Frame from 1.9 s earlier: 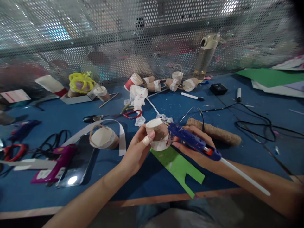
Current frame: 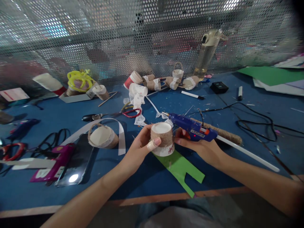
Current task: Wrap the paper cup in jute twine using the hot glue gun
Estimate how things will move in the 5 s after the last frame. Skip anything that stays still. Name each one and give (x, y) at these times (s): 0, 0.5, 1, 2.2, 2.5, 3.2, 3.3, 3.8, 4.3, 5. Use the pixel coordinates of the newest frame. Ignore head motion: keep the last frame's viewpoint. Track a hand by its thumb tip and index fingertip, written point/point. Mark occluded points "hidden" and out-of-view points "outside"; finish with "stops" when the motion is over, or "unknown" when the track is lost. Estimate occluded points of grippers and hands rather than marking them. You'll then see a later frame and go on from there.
twine-wrapped floral paper cup: (162, 139) (161, 138) (162, 138) (147, 129) (148, 137) (150, 134) (149, 133) (149, 131) stops
blue hot glue gun: (191, 127) (189, 129) (189, 129) (196, 120) (205, 115) (208, 132) (214, 137) (203, 142) (196, 151) (195, 153)
jute twine spool: (218, 132) (218, 132) (218, 132) (218, 132) (224, 122) (213, 115) (211, 114) (209, 114) stops
left hand: (161, 137)/(161, 128) (162, 135)/(163, 128) (159, 134)/(162, 126) (138, 124)/(148, 120) (135, 131)/(151, 118) (141, 127)/(155, 119) (142, 127)/(154, 120) (141, 126)/(150, 117) (144, 127)/(148, 117) (147, 129)/(146, 118)
right hand: (174, 139)/(179, 139) (173, 139)/(179, 137) (174, 139)/(179, 137) (181, 125)/(187, 125) (187, 117)/(193, 120) (184, 135)/(191, 135) (187, 140)/(195, 140) (186, 142)/(194, 145) (184, 151)/(193, 152) (187, 148)/(196, 150)

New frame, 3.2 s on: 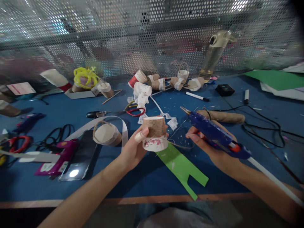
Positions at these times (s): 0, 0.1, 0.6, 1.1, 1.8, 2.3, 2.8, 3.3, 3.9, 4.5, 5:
blue hot glue gun: (215, 134) (222, 140) (210, 145) (201, 153) (200, 155) (199, 154) (199, 155) (199, 154) (200, 150) (201, 151) (201, 153)
left hand: (147, 126)/(160, 118) (148, 126)/(159, 120) (147, 125)/(155, 116) (149, 126)/(153, 117) (152, 128)/(151, 118) (154, 130)/(151, 117) (155, 130)/(151, 117) (152, 129)/(154, 116) (149, 126)/(151, 116) (143, 124)/(152, 117) (144, 122)/(153, 120)
right hand: (189, 136)/(197, 136) (193, 141)/(201, 141) (191, 143)/(200, 147) (189, 153)/(198, 153) (192, 150)/(201, 152) (192, 152)/(201, 151) (192, 151)/(202, 153) (192, 151)/(202, 152) (193, 149)/(204, 151) (192, 148)/(205, 152) (191, 151)/(202, 153)

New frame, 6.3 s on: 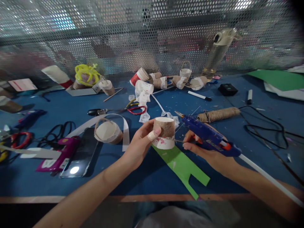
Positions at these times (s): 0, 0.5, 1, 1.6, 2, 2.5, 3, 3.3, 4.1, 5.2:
twine-wrapped floral paper cup: (164, 133) (165, 133) (168, 136) (170, 138) (170, 139) (174, 143) (176, 144) (176, 144) (179, 144) (157, 123)
blue hot glue gun: (209, 135) (206, 127) (202, 126) (200, 127) (198, 127) (197, 127) (197, 128) (198, 126) (198, 126) (208, 128)
left hand: (161, 128)/(162, 121) (162, 129)/(162, 122) (163, 131)/(165, 124) (165, 134)/(167, 125) (165, 136)/(167, 125) (174, 157)/(173, 131) (162, 131)/(157, 118) (163, 132)/(158, 123) (172, 150)/(175, 132) (148, 121)/(156, 116)
right hand: (181, 143)/(187, 143) (185, 137)/(188, 142) (185, 138)/(189, 140) (183, 140)/(187, 143) (181, 142)/(185, 142) (188, 137)/(179, 130) (185, 137)/(180, 132) (185, 136)/(181, 132) (189, 131)/(182, 131) (183, 136)/(188, 133)

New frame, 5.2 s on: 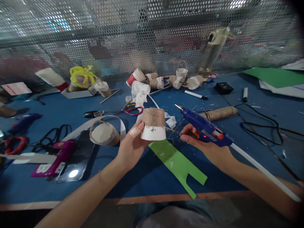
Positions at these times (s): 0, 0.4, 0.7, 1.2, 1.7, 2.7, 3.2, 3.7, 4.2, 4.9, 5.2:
twine-wrapped floral paper cup: (153, 124) (153, 132) (153, 129) (152, 131) (151, 130) (151, 131) (150, 130) (152, 131) (151, 131) (154, 132) (158, 134)
blue hot glue gun: (204, 127) (201, 136) (204, 138) (202, 143) (195, 151) (196, 151) (196, 150) (197, 152) (196, 149) (198, 141) (198, 137)
left hand: (144, 122)/(152, 117) (147, 121)/(159, 122) (148, 120)/(158, 122) (147, 121)/(155, 121) (145, 122)/(152, 117) (144, 124)/(152, 118) (143, 122)/(150, 120) (144, 121)/(152, 119) (142, 120)/(151, 118) (147, 122)/(154, 120) (153, 125)/(159, 122)
right hand: (180, 135)/(184, 133) (179, 144)/(185, 140) (180, 143)/(187, 142) (182, 149)/(191, 147) (184, 151)/(193, 153) (187, 151)/(199, 152) stops

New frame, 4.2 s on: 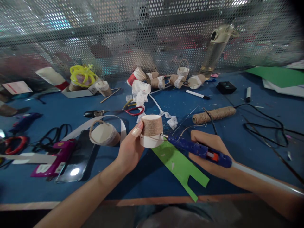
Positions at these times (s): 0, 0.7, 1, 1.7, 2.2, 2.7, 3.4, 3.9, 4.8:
twine-wrapped floral paper cup: (152, 131) (155, 132) (159, 135) (161, 134) (163, 136) (163, 137) (166, 139) (165, 140) (156, 132)
blue hot glue gun: (198, 151) (200, 142) (201, 138) (204, 133) (200, 129) (203, 129) (197, 128) (195, 132) (223, 129)
left hand: (143, 120)/(152, 118) (148, 123)/(155, 120) (154, 125)/(160, 123) (156, 126)/(160, 126) (158, 128)/(163, 124) (157, 129)/(161, 124) (160, 131)/(165, 125) (160, 131)/(168, 126) (146, 121)/(157, 120)

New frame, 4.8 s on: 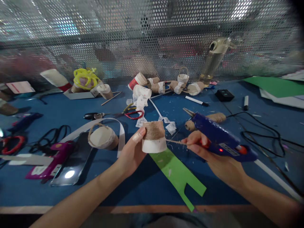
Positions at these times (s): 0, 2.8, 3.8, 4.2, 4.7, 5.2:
blue hot glue gun: (219, 137) hidden (195, 157) (195, 155) (204, 144) (199, 142)

